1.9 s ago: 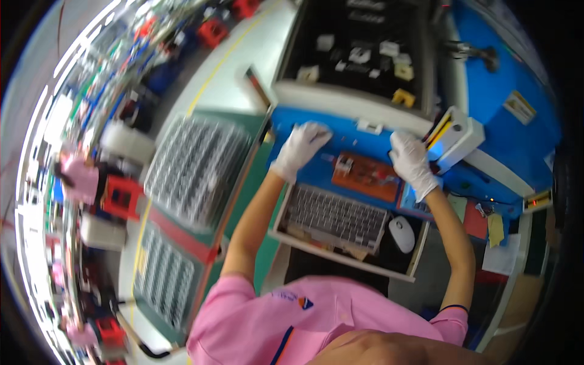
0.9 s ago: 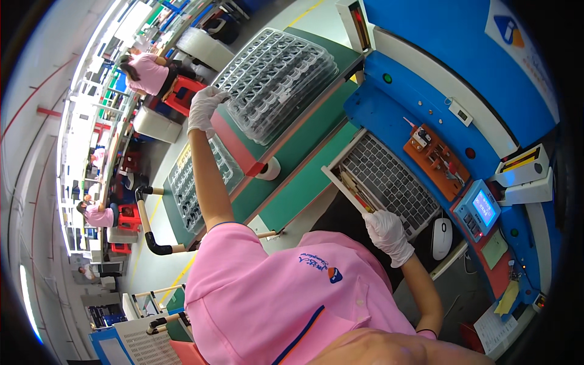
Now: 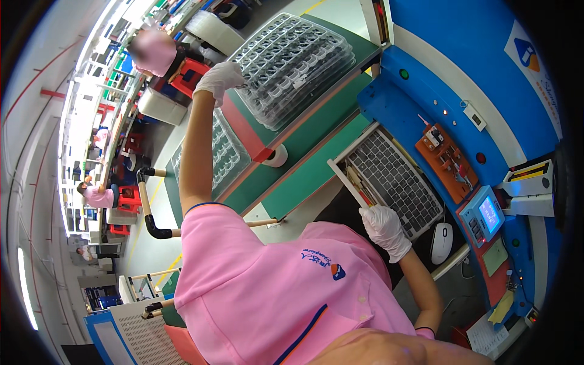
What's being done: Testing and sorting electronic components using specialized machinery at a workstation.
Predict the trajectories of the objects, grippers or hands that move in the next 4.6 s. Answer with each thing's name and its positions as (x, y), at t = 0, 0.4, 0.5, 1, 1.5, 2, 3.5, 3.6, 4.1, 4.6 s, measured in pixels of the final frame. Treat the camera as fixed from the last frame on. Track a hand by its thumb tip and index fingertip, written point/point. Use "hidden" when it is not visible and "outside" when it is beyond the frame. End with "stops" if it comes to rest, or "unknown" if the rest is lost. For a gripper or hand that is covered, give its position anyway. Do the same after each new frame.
small black component: hidden hidden hidden hidden hidden hidden (411, 119) (423, 123) (435, 132) hidden
small black component: (433, 137) (433, 137) (433, 137) (433, 137) (433, 137) (433, 137) hidden (439, 130) (487, 179) (465, 138)
left hand: (243, 85)/(237, 81) (248, 74)/(242, 73) (249, 69)/(247, 69) (246, 70)/(245, 72) (232, 73)/(230, 74) (191, 178)/(188, 180) (412, 124)/(416, 114) (424, 128)/(428, 117) (434, 138)/(440, 128) (444, 127)/(459, 113)
right hand: (364, 215)/(363, 210) (370, 212)/(367, 208) (373, 210)/(370, 206) (374, 210)/(372, 207) (371, 214)/(370, 211) (381, 208)/(375, 200) (431, 136)/(431, 123) (441, 137)/(442, 124) (481, 184)/(487, 173) (459, 137)/(463, 124)

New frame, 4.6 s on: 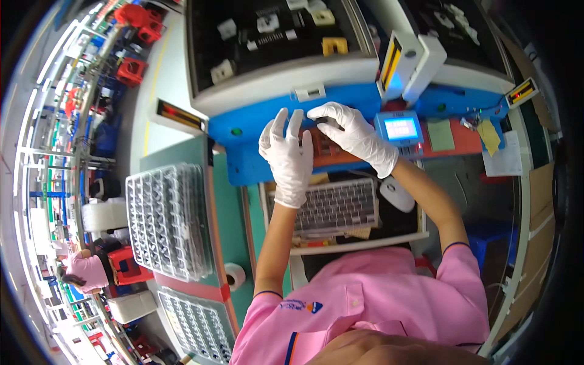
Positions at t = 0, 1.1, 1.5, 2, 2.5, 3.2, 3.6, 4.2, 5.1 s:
small black component: hidden (302, 144) (302, 144) (302, 144) (302, 144) (329, 125) (347, 113) (336, 139) (441, 13)
small black component: (321, 120) (266, 25) (268, 22) (268, 22) (268, 22) hidden hidden hidden hidden
small black component: (267, 22) (256, 106) (268, 119) (263, 128) (283, 172) (290, 162) (299, 141) stops
left hand: (300, 131)/(297, 110) (262, 106)/(259, 98) (277, 119)/(275, 112) (271, 127)/(271, 121) (281, 174)/(273, 162) (297, 163)/(288, 154) (304, 141)/(299, 136) (304, 140)/(302, 133) (444, 23)/(437, 5)
right hand: (317, 123)/(309, 111) (267, 27)/(269, 26) (310, 93)/(304, 77) (344, 108)/(342, 101) (346, 142)/(339, 130) (301, 142)/(287, 136) (353, 127)/(345, 118) (337, 147)/(329, 136) (439, 12)/(440, 9)

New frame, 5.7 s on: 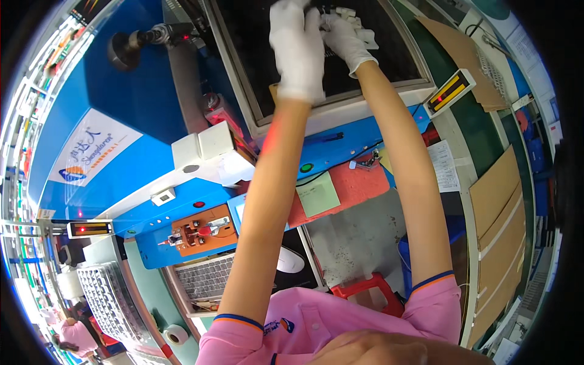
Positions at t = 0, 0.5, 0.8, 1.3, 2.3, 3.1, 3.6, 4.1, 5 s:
small black component: (323, 25) (317, 36) stops
left hand: (317, 19)/(312, 6) (294, 195)/(302, 179) (301, 189)/(307, 170) (306, 205)/(307, 190) (122, 327)/(120, 331) (128, 307)/(121, 300) (195, 243)/(185, 228) (195, 243)/(194, 228) (185, 286)/(178, 276)
right hand: (318, 31)/(316, 25) (336, 34)/(331, 5) (403, 116)/(423, 95) (413, 129)/(425, 113) (311, 203)/(298, 190) (224, 231)/(205, 230) (235, 216)/(220, 215) (237, 222)/(223, 220) (217, 219)/(200, 205)

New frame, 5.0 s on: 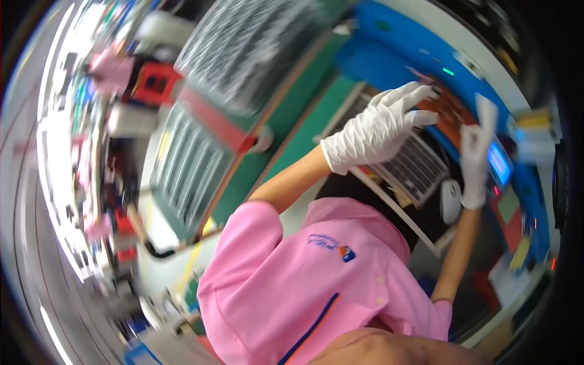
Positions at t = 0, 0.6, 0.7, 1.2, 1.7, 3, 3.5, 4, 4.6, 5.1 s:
small black component: hidden hidden hidden hidden hidden outside outside (455, 18) (431, 60) (413, 43)
small black component: (429, 89) (429, 89) (429, 89) (429, 89) hidden (490, 69) outside outside outside outside
small black component: hidden (192, 201) (200, 195) (264, 151) (376, 87) (429, 90) stops
left hand: (399, 126)/(422, 116) (188, 198)/(186, 200) (189, 200)/(185, 200) (172, 188)/(167, 175) (377, 97)/(382, 78) (449, 43)/(463, 31) outside outside (425, 62)/(427, 58) (414, 53)/(414, 39)
right hand: (468, 127)/(477, 107) (458, 109)/(458, 93) (456, 109)/(454, 98) (476, 127)/(479, 117) (424, 91)/(417, 74) (491, 69)/(494, 55) outside outside (476, 107)/(483, 102) (470, 121)/(476, 111)

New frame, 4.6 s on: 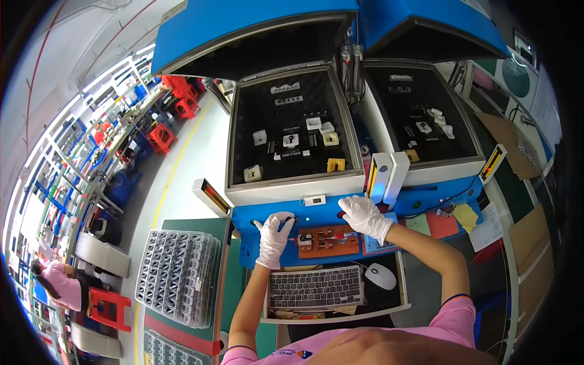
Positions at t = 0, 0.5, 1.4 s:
small black component: (292, 220) (271, 227) (189, 240)
left hand: (293, 221)/(292, 217) (278, 228)/(274, 218) (191, 236)/(186, 240)
right hand: (342, 213)/(342, 206) (344, 226)/(342, 217) (343, 232)/(344, 225)

